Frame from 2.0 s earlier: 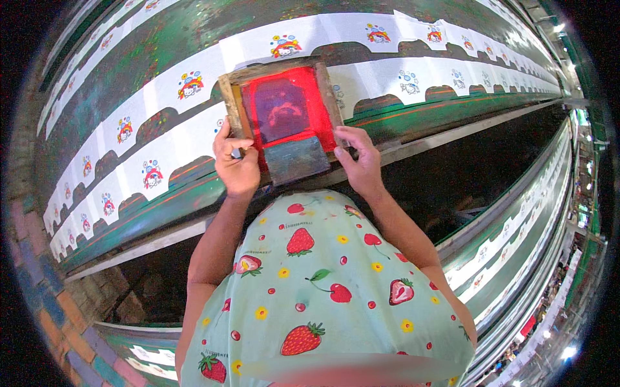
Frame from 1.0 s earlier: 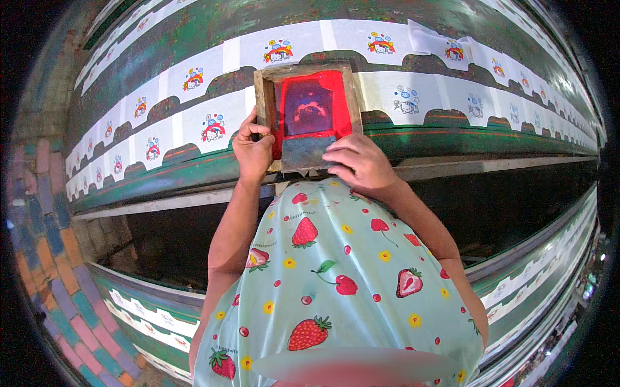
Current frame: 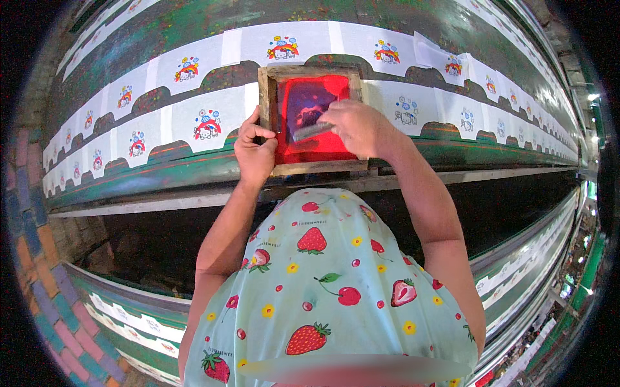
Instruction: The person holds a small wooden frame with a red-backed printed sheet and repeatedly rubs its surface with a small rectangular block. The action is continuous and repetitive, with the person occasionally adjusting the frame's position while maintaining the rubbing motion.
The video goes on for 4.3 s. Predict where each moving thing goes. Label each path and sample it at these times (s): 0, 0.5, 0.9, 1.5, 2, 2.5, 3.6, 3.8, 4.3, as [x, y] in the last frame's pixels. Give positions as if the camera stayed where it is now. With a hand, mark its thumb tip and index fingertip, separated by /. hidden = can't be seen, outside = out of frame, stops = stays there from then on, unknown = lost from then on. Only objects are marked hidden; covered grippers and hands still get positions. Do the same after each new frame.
wooden screen-printing frame with red ink: [312, 118] [313, 120] [315, 120] [342, 115] [401, 118] [394, 119] [404, 125] [402, 121] [401, 119]
gray rectangular squeegee block: [312, 130] [310, 111] [313, 158] [342, 160] [403, 155] [394, 156] [407, 100] [406, 123] [408, 157]
left hand: [271, 140]/[270, 138] [276, 142]/[277, 138] [278, 141]/[279, 136] [296, 135]/[299, 130] [360, 130]/[364, 125] [359, 132]/[362, 128] [370, 140]/[374, 138] [370, 136]/[375, 135] [366, 134]/[370, 131]
right hand: [338, 132]/[325, 124] [334, 123]/[317, 111] [333, 171]/[317, 157] [380, 163]/[385, 147] [431, 163]/[437, 149] [428, 170]/[435, 156] [422, 108]/[412, 95] [418, 135]/[409, 122] [416, 174]/[414, 157]

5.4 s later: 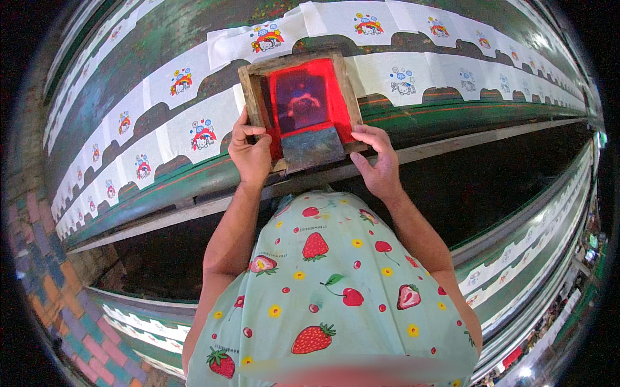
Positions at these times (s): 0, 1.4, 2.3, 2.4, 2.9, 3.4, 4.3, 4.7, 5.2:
wooden screen-printing frame with red ink: [302, 108] [308, 107] [308, 107] [321, 101] [395, 91] [391, 92] [403, 88] [403, 83] [401, 90]
gray rectangular squeegee block: [312, 148] [301, 85] [322, 149] [334, 144] [406, 128] [402, 130] [398, 60] [410, 107] [410, 128]
left hand: [265, 136]/[262, 132] [277, 134]/[276, 132] [274, 131]/[272, 128] [284, 127]/[284, 124] [358, 110]/[360, 105] [359, 111]/[360, 107] [375, 110]/[377, 108] [376, 111]/[379, 108] [367, 111]/[371, 104]
right hand: [353, 156]/[354, 135] [322, 88]/[306, 80] [355, 144]/[358, 124] [372, 139]/[376, 121] [435, 132]/[439, 116] [434, 136]/[439, 121] [419, 67]/[405, 59] [428, 115]/[412, 102] [431, 134]/[431, 116]

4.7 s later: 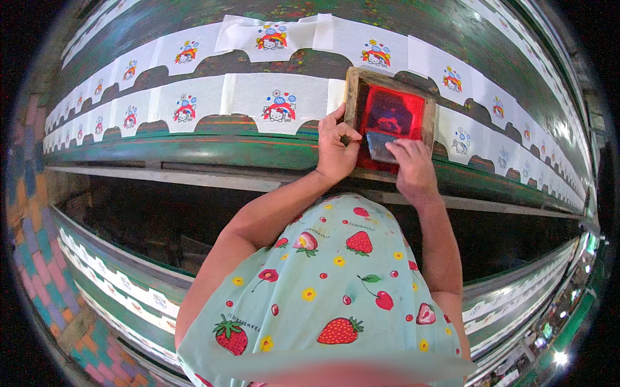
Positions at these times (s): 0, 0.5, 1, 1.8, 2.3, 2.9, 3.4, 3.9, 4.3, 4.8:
wooden screen-printing frame with red ink: [390, 123] [384, 129] [438, 140] [456, 148] [451, 144] [454, 144] [452, 145] [472, 149] [497, 161] [499, 162]
gray rectangular squeegee block: [387, 148] [379, 169] [433, 176] [449, 180] [454, 178] [463, 117] [454, 174] [466, 182] [492, 187] [492, 188]
left hand: [353, 141]/[356, 139] [345, 138]/[349, 132] [401, 142]/[409, 141] [415, 146]/[418, 144] [421, 148]/[424, 146] [424, 150]/[428, 148] [422, 151]/[427, 149] [439, 153]/[446, 153] [471, 160]/[477, 160] [470, 159]/[473, 159]
right hand: [403, 162]/[391, 144] [399, 182]/[405, 165] [453, 190]/[461, 177] [471, 199]/[478, 188] [459, 189]/[457, 178] [474, 130]/[468, 119] [462, 185]/[457, 173] [484, 190]/[490, 180] [503, 199]/[508, 190] [505, 202]/[512, 196]

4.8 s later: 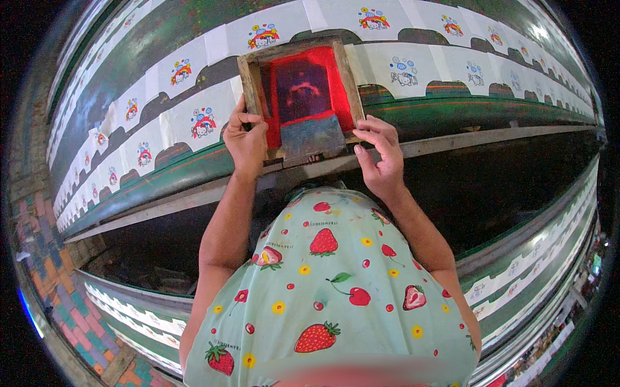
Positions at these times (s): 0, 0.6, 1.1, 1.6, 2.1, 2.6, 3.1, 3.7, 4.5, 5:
wooden screen-printing frame with red ink: [301, 98] [306, 99] [308, 98] [305, 98] [305, 97] [394, 79] [400, 80] [393, 85] [401, 83] [399, 82]
gray rectangular squeegee block: [313, 139] [309, 139] [299, 74] [303, 105] [310, 137] [405, 118] [408, 119] [416, 117] [398, 64] [406, 93]
left hand: [262, 122]/[257, 121] [269, 122]/[265, 120] [269, 119]/[269, 117] [269, 120]/[268, 114] [268, 128]/[268, 115] [353, 105]/[356, 99] [352, 109]/[352, 102] [358, 110]/[357, 104] [366, 107]/[368, 103] [366, 109]/[370, 103]
right hand: [355, 149]/[355, 134] [320, 154]/[310, 138] [322, 71]/[308, 66] [321, 114]/[307, 102] [332, 155]/[323, 136] [439, 126]/[442, 109] [451, 132]/[453, 116] [432, 146]/[434, 132] [423, 66]/[409, 58] [423, 105]/[412, 92]

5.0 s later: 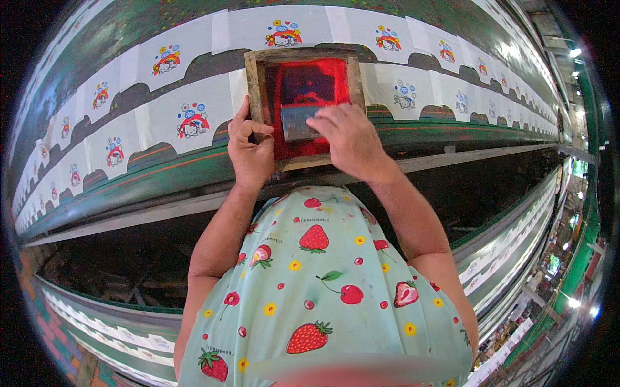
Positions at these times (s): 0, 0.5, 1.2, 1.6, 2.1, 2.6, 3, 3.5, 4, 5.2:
wooden screen-printing frame with red ink: [305, 106] [306, 103] [399, 103] [401, 106] [394, 101] [397, 100] [395, 99] [392, 101] [448, 108] [447, 108]
gray rectangular squeegee block: [305, 122] [319, 151] [402, 138] [403, 138] [406, 137] [401, 69] [401, 111] [408, 141] [450, 137] [457, 137]
left hand: [266, 136]/[267, 132] [265, 133]/[267, 131] [354, 121]/[357, 117] [351, 121]/[353, 117] [359, 118]/[362, 115] [361, 117]/[365, 114] [362, 118]/[367, 115] [357, 117]/[361, 113] [419, 117]/[425, 115] [425, 120]/[428, 117]
right hand: [325, 135]/[313, 120] [344, 165]/[346, 147] [434, 149]/[439, 136] [434, 154]/[439, 145] [417, 147]/[409, 136] [416, 77]/[405, 67] [416, 121]/[405, 109] [417, 153]/[419, 139] [467, 144]/[471, 133] [461, 146]/[459, 137]

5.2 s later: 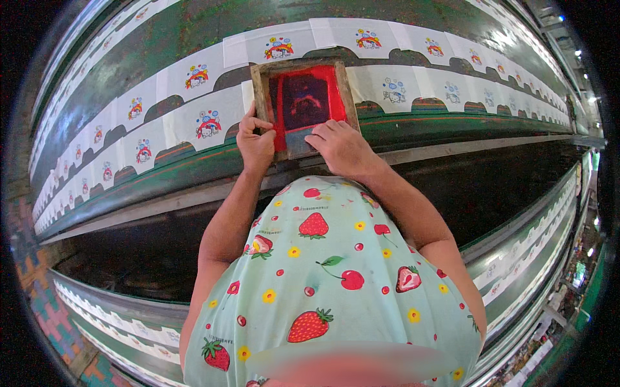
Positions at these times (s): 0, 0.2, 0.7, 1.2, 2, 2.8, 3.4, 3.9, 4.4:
wooden screen-printing frame with red ink: [304, 108] [305, 104] [309, 104] [307, 105] [379, 95] [388, 96] [392, 96] [386, 98] [392, 95]
gray rectangular squeegee block: [308, 141] [311, 130] [303, 78] [309, 136] [389, 127] [394, 130] [398, 129] [399, 126] [392, 79]
left hand: [269, 132]/[268, 128] [273, 126]/[272, 124] [276, 126]/[275, 124] [274, 129]/[274, 124] [345, 113]/[348, 110] [345, 117]/[346, 112] [348, 116]/[347, 113] [356, 115]/[356, 113] [361, 114]/[363, 112]
right hand: [321, 152]/[311, 141] [330, 128]/[319, 123] [321, 81]/[305, 73] [325, 147]/[310, 134] [418, 132]/[420, 118] [430, 140]/[432, 126] [433, 144]/[438, 138] [408, 139]/[403, 127] [410, 80]/[399, 75]

